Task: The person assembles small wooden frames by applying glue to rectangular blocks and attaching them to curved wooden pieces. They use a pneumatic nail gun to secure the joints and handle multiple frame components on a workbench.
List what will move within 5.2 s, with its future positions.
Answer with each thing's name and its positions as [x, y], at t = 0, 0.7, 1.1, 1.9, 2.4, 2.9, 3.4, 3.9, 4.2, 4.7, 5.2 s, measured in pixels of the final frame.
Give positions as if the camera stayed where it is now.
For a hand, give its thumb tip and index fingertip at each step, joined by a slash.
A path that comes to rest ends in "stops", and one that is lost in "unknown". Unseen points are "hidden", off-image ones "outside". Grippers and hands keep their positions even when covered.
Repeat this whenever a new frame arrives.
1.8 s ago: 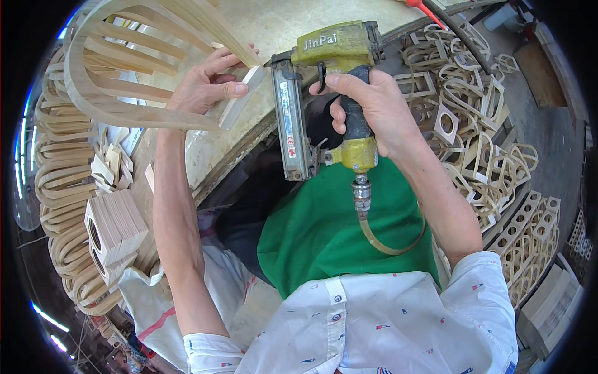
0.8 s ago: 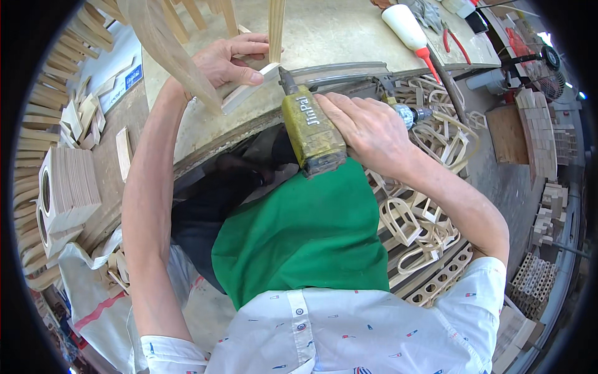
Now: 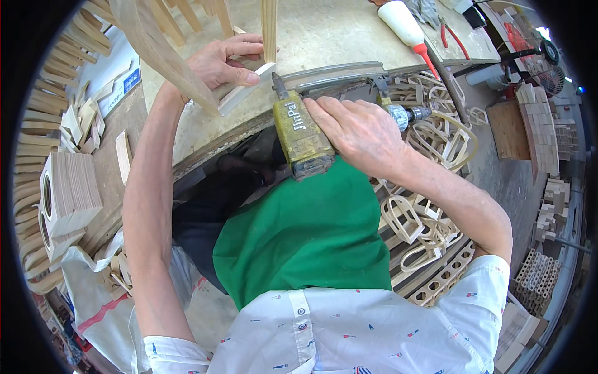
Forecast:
yellow-green pneumatic nail gun: [316, 117] [367, 19] [336, 13] [339, 27] stops
arched wooden frame: [201, 47] [203, 24] [201, 20] [185, 32] [166, 54] [166, 54] [187, 46] stops
small wooden slat: [123, 156] [123, 156] [123, 156] [123, 156] [114, 152] [223, 140] [239, 96] [237, 97] stops
left hand: [257, 81]/[269, 49] [215, 60]/[223, 45] [178, 69]/[172, 52] [176, 124]/[161, 111] [121, 166]/[112, 171] [189, 145]/[180, 125] [216, 119]/[219, 101] [220, 121]/[220, 99] [223, 121]/[223, 99] [225, 119]/[226, 108] [224, 123]/[226, 112]
right hand: [329, 129]/[314, 100] [367, 25]/[377, 22] [338, 6]/[341, 18] [259, 84]/[263, 71] [277, 81]/[279, 57] [246, 129]/[240, 119] [257, 91]/[257, 80] [247, 95]/[248, 83] [245, 95]/[246, 84] stops

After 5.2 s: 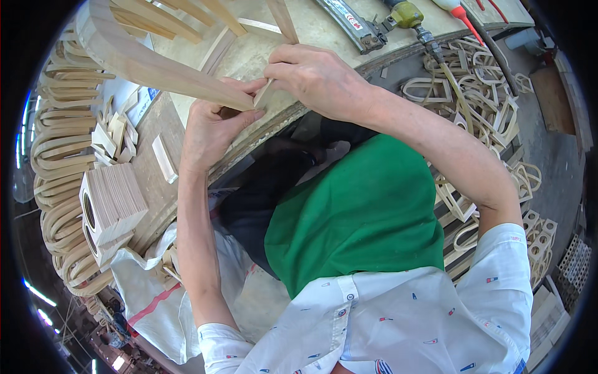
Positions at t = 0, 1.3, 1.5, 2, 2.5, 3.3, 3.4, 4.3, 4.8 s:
yellow-green pneumatic nail gun: [377, 13] [373, 10] [372, 5] [370, 92] [337, 124] [335, 127] [336, 126] [345, 114] [374, 75]
arched wooden frame: [192, 51] [191, 47] [190, 45] [196, 58] [198, 57] [200, 56] [199, 54] [186, 28] [189, 22]
small wooden slat: [267, 90] [278, 75] stops
left hand: [260, 113]/[260, 102] [261, 112]/[255, 109] [259, 111]/[259, 98] [263, 109]/[262, 91] [260, 108]/[261, 90] [261, 110]/[264, 85] [259, 110]/[263, 85] [236, 106]/[243, 71] [280, 67]/[288, 33]
right hand: [278, 85]/[272, 72] outside outside [381, 99]/[364, 97] [344, 138]/[330, 128] [342, 138]/[329, 137] [342, 140]/[329, 138] [352, 131]/[336, 121] [386, 78]/[366, 80]

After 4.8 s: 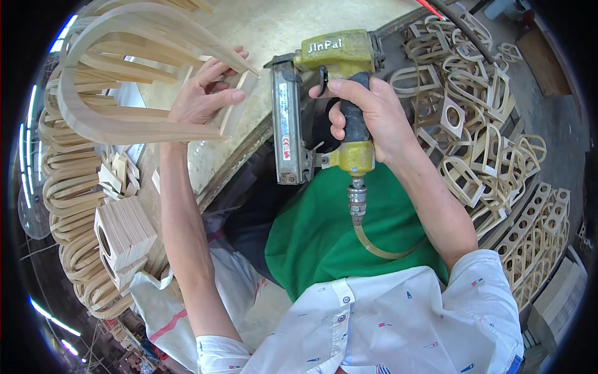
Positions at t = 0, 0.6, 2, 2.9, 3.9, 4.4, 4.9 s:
yellow-green pneumatic nail gun: [332, 79] [325, 78] hidden [308, 106] outside [320, 22] [320, 22]
arched wooden frame: [149, 79] [147, 82] [174, 88] [175, 83] [178, 69] [172, 73] [177, 85]
small wooden slat: [238, 103] [238, 104] [234, 103] [237, 99] [246, 99] [220, 82] [211, 79]
left hand: [243, 94]/[245, 59] [244, 92]/[245, 60] [249, 88]/[251, 57] [248, 87]/[251, 54] [177, 114]/[172, 102] [204, 139]/[195, 136] [169, 189]/[161, 191]

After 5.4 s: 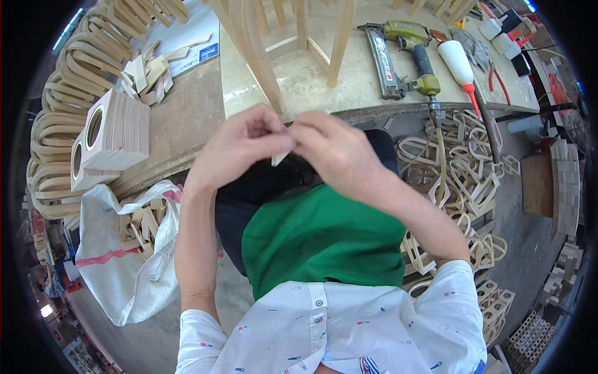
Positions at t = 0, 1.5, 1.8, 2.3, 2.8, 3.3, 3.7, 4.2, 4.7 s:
yellow-green pneumatic nail gun: [409, 51] [409, 51] [409, 51] [409, 51] [409, 51] [403, 60] [407, 96] [350, 141] [349, 141]
arched wooden frame: [285, 47] [270, 31] [271, 29] [271, 29] [273, 24] [276, 30] [282, 43] stops
small wooden slat: [320, 54] [326, 46] stops
small wooden slat: [282, 152] [305, 93] [304, 94] [305, 94] [306, 92] [320, 85] stops
left hand: [289, 142]/[282, 135] [291, 110]/[296, 90] [292, 111]/[300, 93] [293, 111]/[300, 91] [292, 107]/[299, 89] [294, 109]/[303, 89] [293, 106]/[300, 89] stops
right hand: [306, 146]/[296, 132] [312, 92]/[313, 84] [312, 93]/[312, 84] [312, 93]/[310, 83] [313, 91]/[310, 83] [411, 49]/[419, 54] [412, 95]/[402, 98] [357, 149]/[348, 139] [353, 149]/[344, 142]

